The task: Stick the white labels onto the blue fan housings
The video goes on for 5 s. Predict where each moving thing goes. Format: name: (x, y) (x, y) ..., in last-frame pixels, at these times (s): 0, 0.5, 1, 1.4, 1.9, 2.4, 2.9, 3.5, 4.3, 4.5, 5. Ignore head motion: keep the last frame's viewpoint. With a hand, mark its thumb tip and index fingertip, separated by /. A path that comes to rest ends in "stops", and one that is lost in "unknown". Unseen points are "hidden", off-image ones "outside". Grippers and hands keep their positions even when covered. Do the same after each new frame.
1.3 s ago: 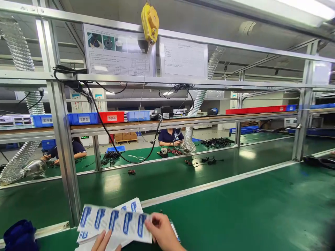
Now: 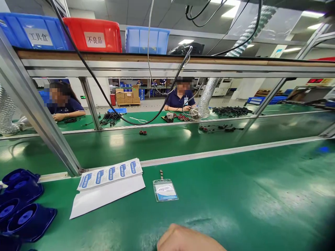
white label sheet strip: hidden hidden (118, 230) (116, 227) (122, 227) (117, 231) (115, 231) (119, 227) (135, 229) (135, 229) (137, 235)
ID badge in clear holder: (165, 190) (165, 190) (151, 186) stops

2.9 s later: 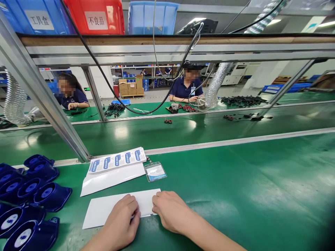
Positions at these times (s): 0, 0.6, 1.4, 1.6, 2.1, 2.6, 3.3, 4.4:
white label sheet strip: (124, 208) (126, 205) (140, 207) (141, 207) (142, 211) (141, 213) (137, 213) (142, 213)
left hand: (138, 211)/(137, 219) (123, 212)/(130, 217) (127, 219)/(128, 224) (129, 217)/(131, 224) (129, 219)/(131, 226) (121, 221)/(122, 229) (113, 214)/(111, 221) (118, 214)/(114, 223)
right hand: (156, 208)/(158, 212) (156, 207)/(159, 209) (156, 212)/(158, 218) (157, 210)/(161, 218) (160, 214)/(164, 220) (160, 213)/(166, 219) (160, 209)/(163, 216) (174, 211)/(174, 213)

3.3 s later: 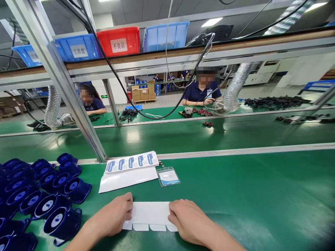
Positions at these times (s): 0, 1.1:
right hand: (173, 215)/(176, 223) (188, 219)/(188, 221)

